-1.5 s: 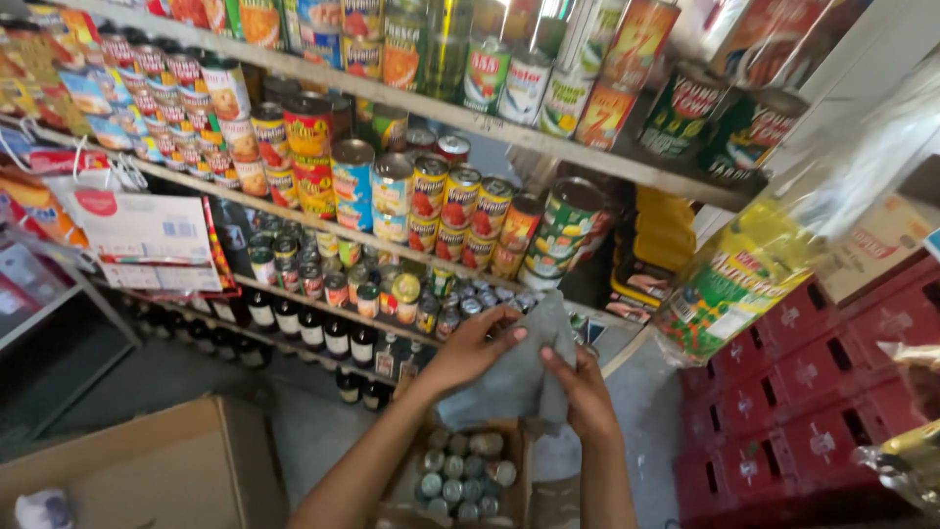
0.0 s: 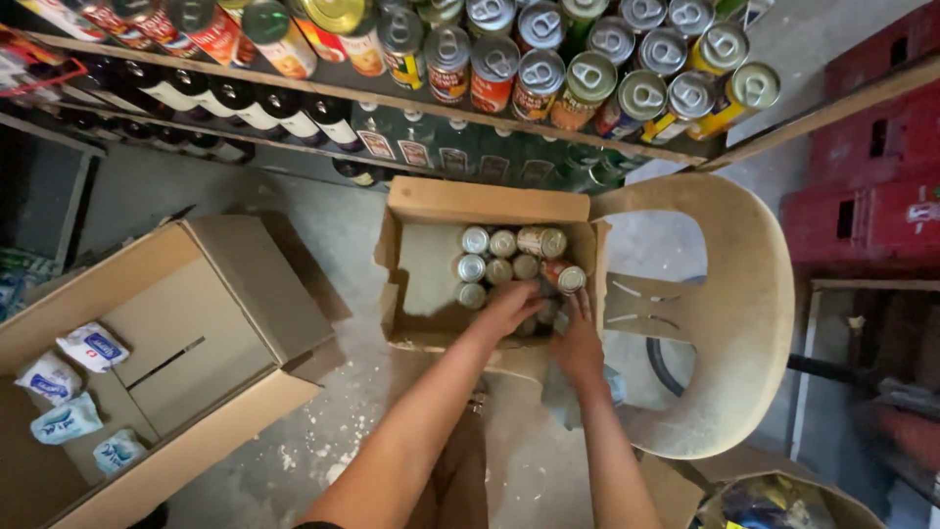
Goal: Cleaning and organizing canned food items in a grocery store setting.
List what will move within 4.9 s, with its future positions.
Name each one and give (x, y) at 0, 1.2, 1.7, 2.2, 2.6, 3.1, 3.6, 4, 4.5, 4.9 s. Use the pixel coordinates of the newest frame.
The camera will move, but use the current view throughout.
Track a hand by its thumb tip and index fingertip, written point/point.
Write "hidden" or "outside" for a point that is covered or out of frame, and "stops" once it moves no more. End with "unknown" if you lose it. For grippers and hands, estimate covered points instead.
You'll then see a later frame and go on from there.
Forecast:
blue-grey cleaning cloth: (576, 391) (560, 419) outside outside outside outside outside outside outside outside
orange Lucky 7 can: (564, 276) (528, 331) (497, 371) (468, 495) (486, 476) (495, 513) (510, 509) outside outside outside
left hand: (548, 300)/(547, 295) (531, 311)/(534, 296) (487, 383)/(513, 361) (416, 488)/(481, 448) (464, 480)/(515, 463) outside/(514, 468) (479, 506)/(536, 494) outside/(530, 506) outside outside/(538, 515)
right hand: (555, 328)/(570, 283) (560, 387)/(570, 370) outside/(494, 507) outside outside outside outside outside outside outside

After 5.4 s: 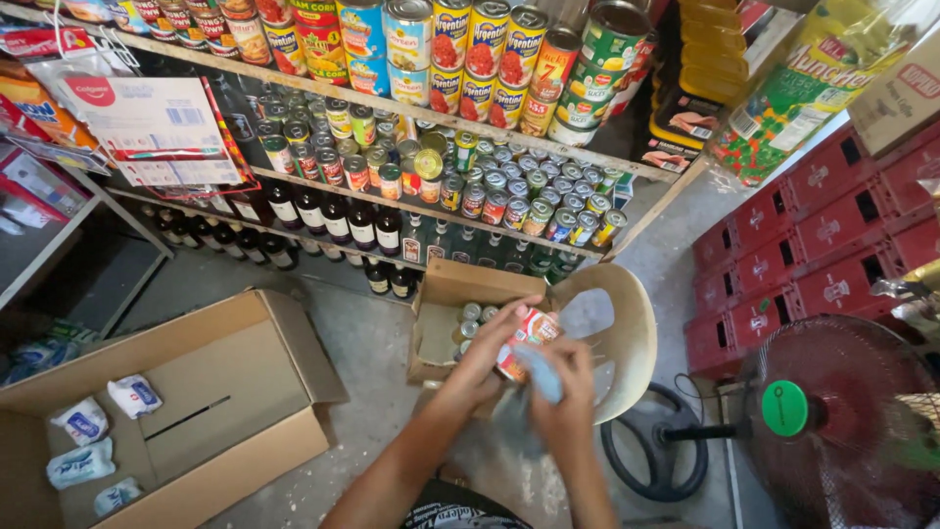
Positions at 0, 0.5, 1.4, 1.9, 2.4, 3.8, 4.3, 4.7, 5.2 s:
blue-grey cleaning cloth: (526, 400) (544, 389) (546, 378) (563, 372) (569, 353) (563, 346) (560, 361) (521, 411) (521, 401)
orange Lucky 7 can: (527, 342) (530, 352) (524, 340) (536, 347) (534, 349) (529, 352) (523, 358) (514, 341) (509, 332)
left hand: (517, 310)/(538, 300) (529, 320)/(548, 310) (517, 305)/(545, 311) (526, 307)/(552, 303) (530, 312)/(552, 316) (526, 317)/(543, 322) (523, 322)/(547, 322) (504, 308)/(527, 298) (505, 301)/(519, 287)
right hand: (524, 375)/(523, 353) (548, 353)/(548, 332) (546, 348)/(553, 329) (576, 342)/(590, 329) (565, 333)/(574, 318) (555, 335)/(558, 311) (557, 341)/(572, 321) (528, 380)/(525, 356) (517, 387)/(510, 359)

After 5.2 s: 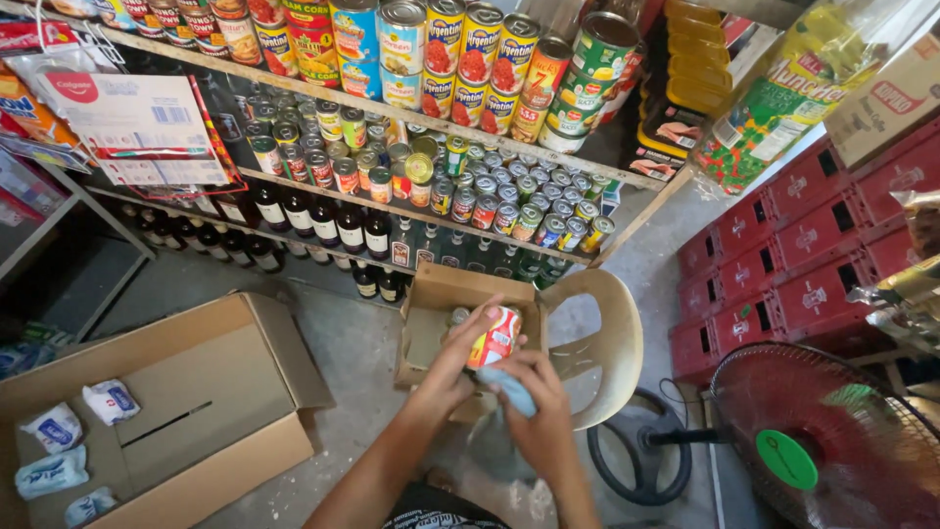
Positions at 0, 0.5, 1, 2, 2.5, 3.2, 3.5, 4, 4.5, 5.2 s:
blue-grey cleaning cloth: (504, 411) (506, 430) (510, 419) (473, 428) (469, 431) (503, 385) (481, 417) (506, 414) (524, 408) (540, 415)
orange Lucky 7 can: (493, 341) (503, 346) (508, 346) (484, 348) (477, 346) (484, 357) (485, 343) (510, 338) (527, 342) (529, 345)
left hand: (490, 310)/(504, 296) (495, 314)/(517, 305) (498, 313)/(524, 307) (481, 319)/(499, 305) (466, 310)/(497, 307) (478, 320)/(500, 315) (479, 312)/(506, 308) (499, 312)/(521, 300) (519, 321)/(536, 312) (517, 314)/(536, 304)
right hand: (501, 397)/(494, 369) (506, 396)/(502, 369) (515, 380)/(516, 357) (483, 398)/(479, 373) (479, 390)/(482, 370) (507, 354)/(514, 336) (489, 384)/(490, 363) (518, 384)/(515, 358) (536, 378)/(536, 355) (538, 375)/(537, 355)

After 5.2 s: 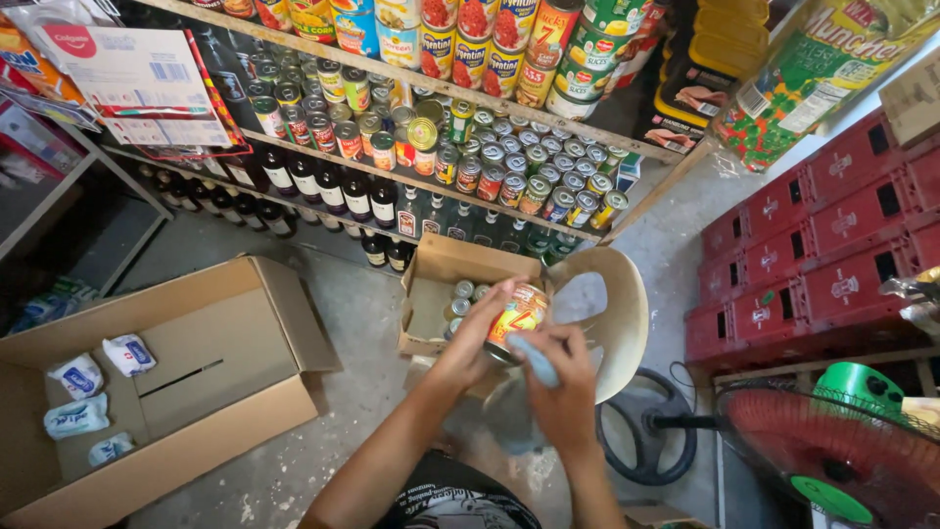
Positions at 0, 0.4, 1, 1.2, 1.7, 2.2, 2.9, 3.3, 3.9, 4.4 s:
blue-grey cleaning cloth: (517, 397) (501, 395) (495, 381) (534, 344) (523, 348) (524, 346) (528, 387) (541, 383) (523, 359) (515, 383)
orange Lucky 7 can: (517, 322) (513, 316) (501, 310) (509, 320) (501, 312) (505, 304) (498, 293) (516, 316) stops
left hand: (505, 289)/(528, 279) (507, 287)/(529, 280) (496, 284)/(520, 272) (503, 291)/(528, 275) (493, 280)/(510, 287) (500, 276)/(513, 284) (508, 285)/(509, 268) (538, 332)/(535, 296) (527, 330)/(536, 302) (525, 338)/(534, 298)
right hand: (518, 355)/(518, 333) (516, 353)/(518, 332) (499, 348)/(500, 325) (540, 310)/(550, 291) (512, 322)/(522, 305) (524, 331)/(520, 304) (529, 352)/(526, 323) (537, 334)/(547, 315) (521, 336)/(528, 314) (509, 360)/(507, 329)

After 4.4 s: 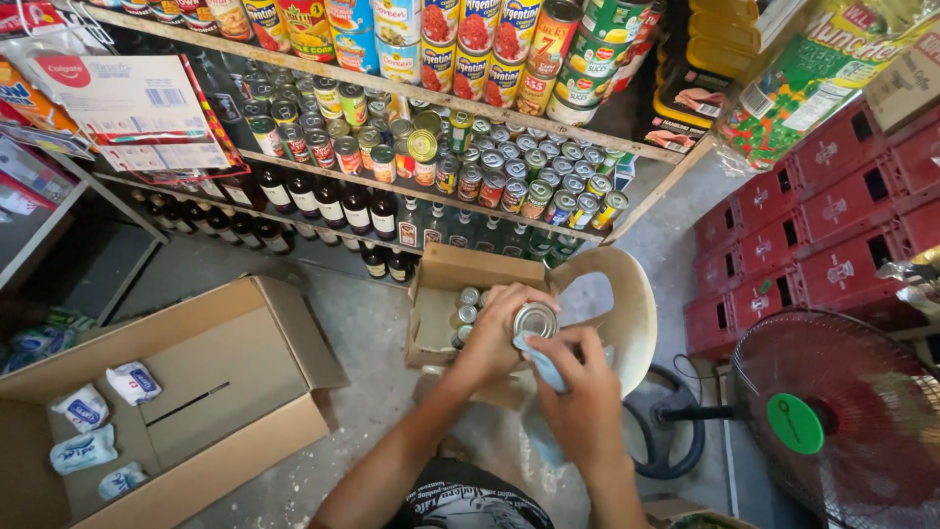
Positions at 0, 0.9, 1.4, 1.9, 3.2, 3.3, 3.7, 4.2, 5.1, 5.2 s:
blue-grey cleaning cloth: (543, 394) (572, 364) (557, 399) (560, 376) (546, 390) (560, 368) (550, 390) (557, 378) (565, 401) (566, 402)
orange Lucky 7 can: (533, 323) (531, 329) (517, 310) (532, 339) (530, 329) (531, 333) (515, 323) (520, 322) (528, 317) (540, 328)
left hand: (545, 348)/(553, 308) (548, 354)/(553, 314) (540, 338)/(518, 277) (533, 298)/(566, 302) (509, 286)/(551, 298) (516, 288)/(555, 298) (497, 289)/(516, 298) (503, 288)/(528, 300) (553, 332)/(543, 294) (561, 343)/(559, 306)
right hand: (535, 371)/(532, 341) (551, 358)/(548, 330) (559, 356)/(562, 329) (571, 331)/(577, 312) (545, 346)/(549, 327) (563, 326)/(571, 310) (538, 350)/(548, 329) (543, 350)/(544, 328) (578, 349)/(588, 329) (570, 347)/(579, 327)

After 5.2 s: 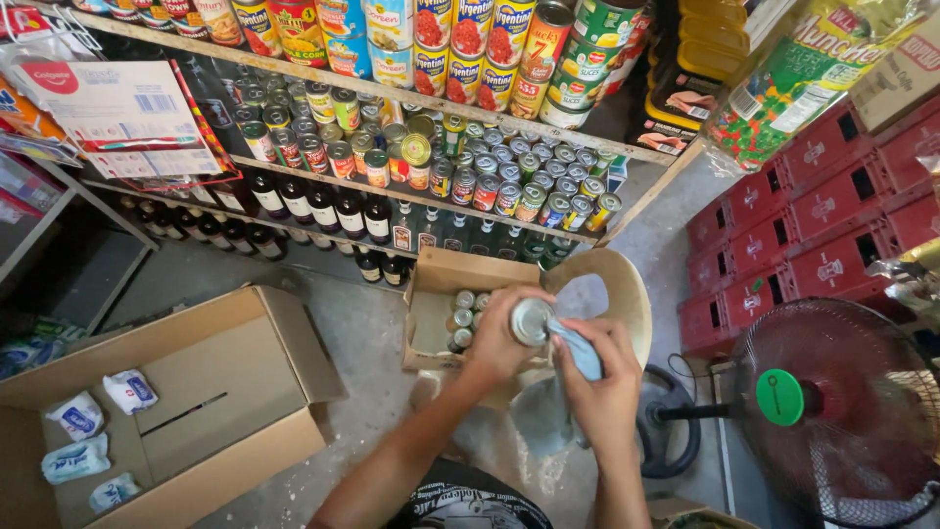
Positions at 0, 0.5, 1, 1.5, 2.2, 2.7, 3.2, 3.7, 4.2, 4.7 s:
blue-grey cleaning cloth: (555, 394) (567, 364) (553, 394) (540, 398) (523, 408) (529, 402) (543, 404) (542, 371) (611, 189) (621, 65)
orange Lucky 7 can: (529, 322) (533, 325) (526, 306) (552, 303) (543, 302) (537, 303) (524, 277) (538, 240) outside outside
left hand: (550, 336)/(547, 300) (550, 335)/(551, 304) (538, 303)/(524, 263) (527, 287)/(545, 276) (544, 329)/(521, 305) (535, 333)/(527, 285) (532, 308)/(520, 254) (549, 261)/(531, 221) (646, 23)/outside outside
right hand: (559, 339)/(567, 319) (552, 340)/(557, 316) (584, 330)/(587, 312) (545, 335)/(577, 295) (548, 315)/(558, 290) (543, 318)/(552, 290) (543, 316)/(547, 283) (534, 293)/(557, 248) (611, 73)/(661, 20) outside

